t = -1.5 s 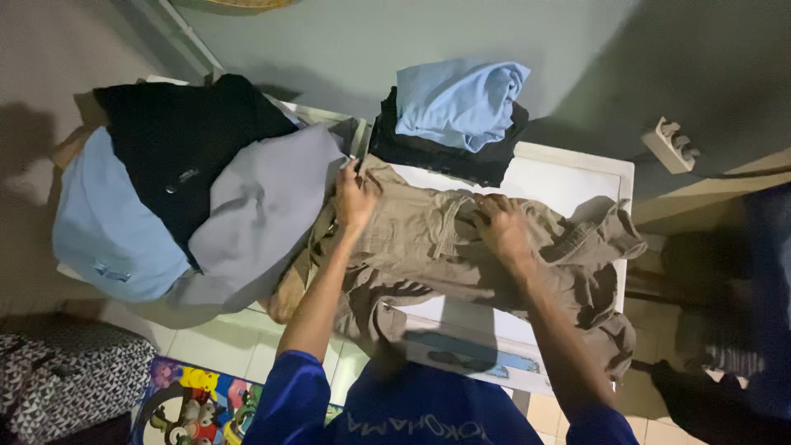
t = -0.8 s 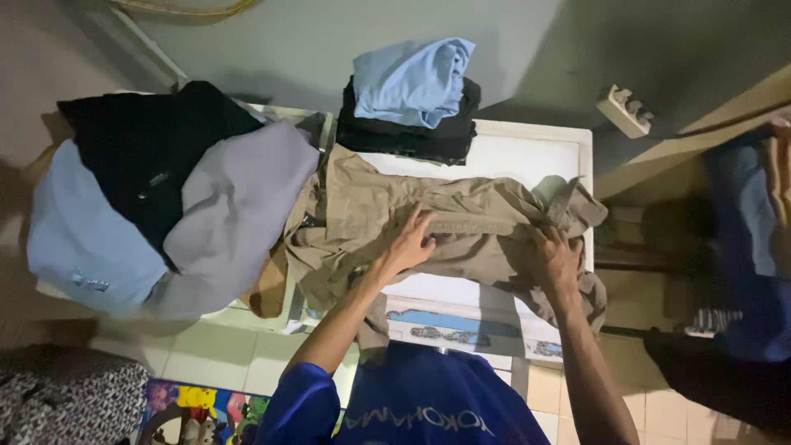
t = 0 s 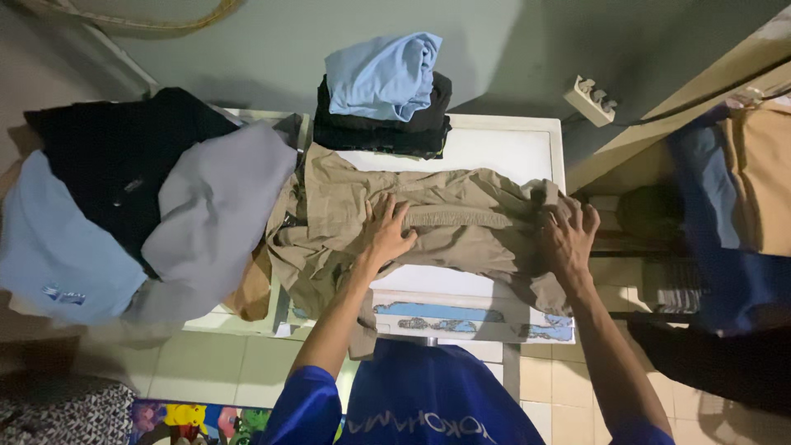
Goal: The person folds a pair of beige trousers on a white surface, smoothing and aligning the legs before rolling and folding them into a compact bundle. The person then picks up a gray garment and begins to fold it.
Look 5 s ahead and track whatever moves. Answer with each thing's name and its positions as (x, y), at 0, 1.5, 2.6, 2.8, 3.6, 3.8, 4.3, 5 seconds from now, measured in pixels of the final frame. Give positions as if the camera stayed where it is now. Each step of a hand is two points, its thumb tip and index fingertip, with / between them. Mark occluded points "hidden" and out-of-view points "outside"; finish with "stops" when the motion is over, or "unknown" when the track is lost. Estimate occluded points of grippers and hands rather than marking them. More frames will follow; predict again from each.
beige button-up garment: (420, 232) (424, 223) (433, 215) (430, 218) (425, 218) (425, 220) (424, 223) (421, 216)
left hand: (414, 233)/(406, 202) (421, 173)/(423, 167) (439, 200)/(437, 176) (442, 239)/(436, 238) (397, 260)/(405, 246) (401, 261)/(399, 258) (408, 259)/(405, 244) (404, 252)/(400, 250)
right hand: (543, 227)/(542, 214) (533, 185)/(533, 178) (495, 222)/(508, 196) (485, 256)/(489, 248) (485, 270)/(484, 258) (496, 275)/(496, 266) (495, 265)/(492, 259) (501, 233)/(506, 233)

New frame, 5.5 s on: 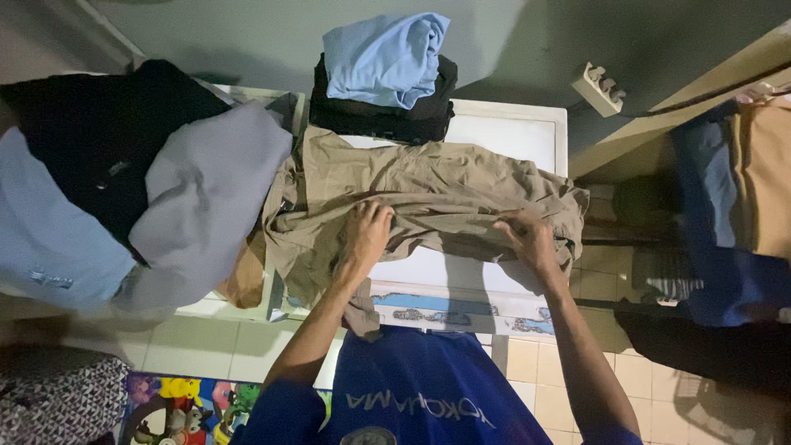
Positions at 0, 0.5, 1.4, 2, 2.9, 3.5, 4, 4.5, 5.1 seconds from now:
left hand: (390, 216)/(388, 210) (380, 225)/(382, 223) (385, 270)/(381, 257) (388, 232)/(380, 224) (429, 278)/(431, 266) (409, 279)/(431, 269) (439, 237)/(440, 225) (435, 248)/(438, 231) (432, 208)/(424, 207)
right hand: (497, 226)/(499, 217) (529, 255)/(525, 245) (544, 300)/(537, 290) (589, 268)/(587, 261) (556, 261)/(560, 260) (548, 267)/(562, 257) (501, 237)/(503, 223) (502, 238)/(514, 230) (568, 240)/(571, 233)

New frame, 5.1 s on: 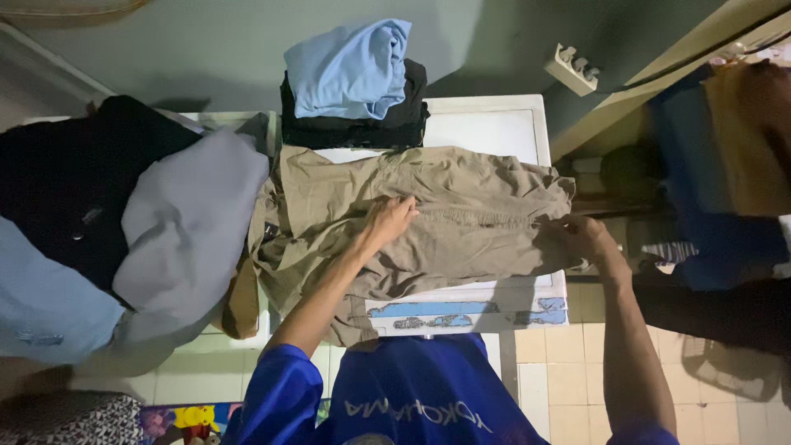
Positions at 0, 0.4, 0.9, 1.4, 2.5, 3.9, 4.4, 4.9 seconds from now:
beige button-up garment: (410, 225) (414, 224) (413, 221) (409, 226) (396, 234) (396, 234) (400, 238) (389, 246)
left hand: (417, 212)/(408, 212) (417, 208)/(412, 200) (420, 209)/(415, 197) (431, 261)/(428, 228) (334, 294)/(323, 268) (344, 292)/(329, 265) (350, 287)/(338, 263) (348, 335)/(328, 302)
right hand: (556, 228)/(558, 220) (556, 232)/(562, 227) (557, 227)/(587, 216) (462, 241)/(478, 214) (361, 320)/(353, 296) (365, 357)/(354, 339) (363, 363)/(359, 357) (355, 304)/(354, 296)

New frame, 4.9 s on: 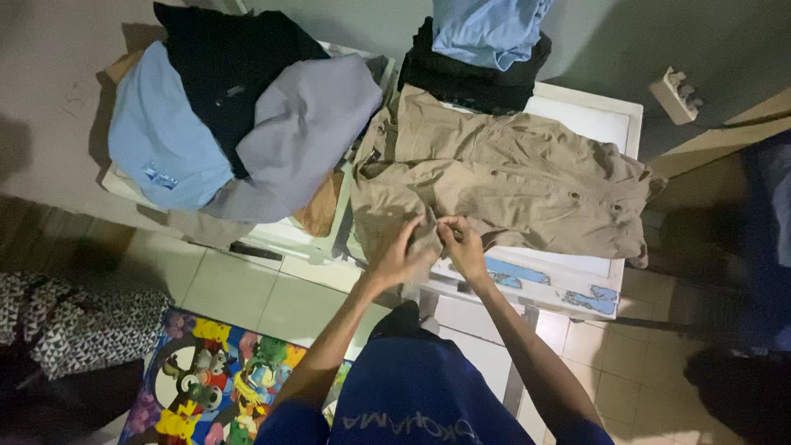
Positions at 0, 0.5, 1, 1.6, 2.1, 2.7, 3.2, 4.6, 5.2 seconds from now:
beige button-up garment: (492, 184) (492, 182) (490, 177) (493, 172) (491, 161) (496, 156) (497, 160) stops
left hand: (427, 254)/(418, 220) (397, 230)/(394, 232) (425, 260)/(421, 199) (394, 195)/(385, 205) (393, 149)/(388, 159) (417, 154)/(414, 130) (461, 183)/(461, 154) (463, 220)/(460, 209) (462, 219)/(458, 205)
right hand: (442, 229)/(440, 224) (434, 238)/(437, 208) (445, 202)/(443, 211) (453, 193)/(455, 205) (461, 168)/(460, 171) (469, 167)/(479, 151) (482, 195)/(494, 169) (478, 223)/(477, 201) (498, 227)/(498, 209)

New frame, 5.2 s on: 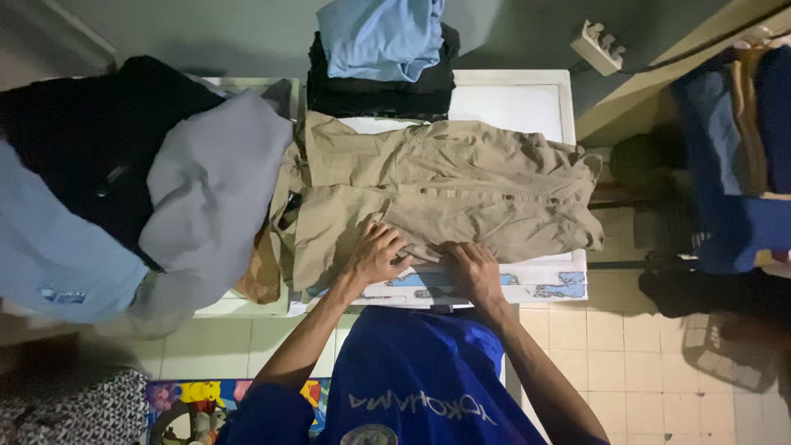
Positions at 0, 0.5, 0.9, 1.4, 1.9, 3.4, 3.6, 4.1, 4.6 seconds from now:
left hand: (411, 259)/(404, 244) (440, 262)/(437, 249) (441, 257)/(440, 247) (442, 257)/(440, 248) (466, 258)/(471, 235) (477, 254)/(467, 252) (476, 255)/(468, 252) (472, 265)/(470, 255) (470, 263)/(469, 255)
right hand: (449, 263)/(444, 245) (464, 257)/(465, 242) (484, 254)/(487, 242) (503, 257)/(501, 241) (508, 251)/(515, 247) (545, 275)/(548, 263) (552, 269)/(552, 261) (579, 272)/(583, 267) (576, 267)/(579, 264)

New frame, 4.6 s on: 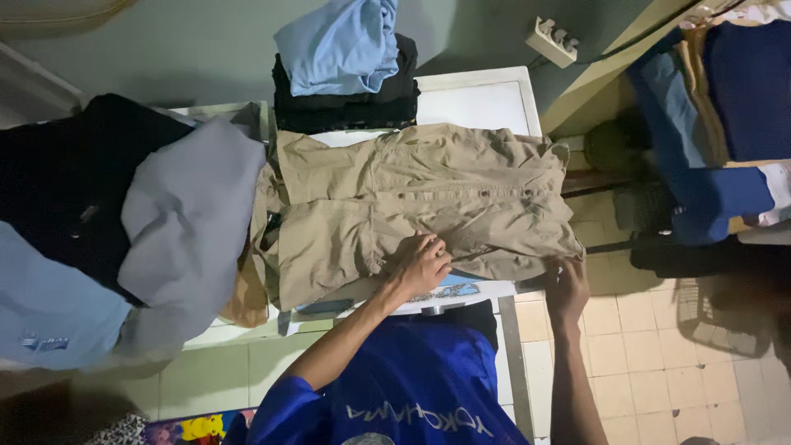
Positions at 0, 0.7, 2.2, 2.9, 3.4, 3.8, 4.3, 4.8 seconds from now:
left hand: (449, 270)/(447, 261) (449, 271)/(446, 263) (466, 258)/(461, 248) (477, 266)/(485, 228) (487, 253)/(483, 220) (486, 222)/(485, 198) (486, 200)/(481, 171) (445, 200)/(440, 171)
right hand: (551, 263)/(554, 259) (569, 261)/(573, 260) (520, 244)/(526, 230) (487, 239)/(504, 208) (493, 240)/(506, 209) (499, 240)/(504, 217) (509, 206)/(522, 171) (468, 204)/(480, 169)

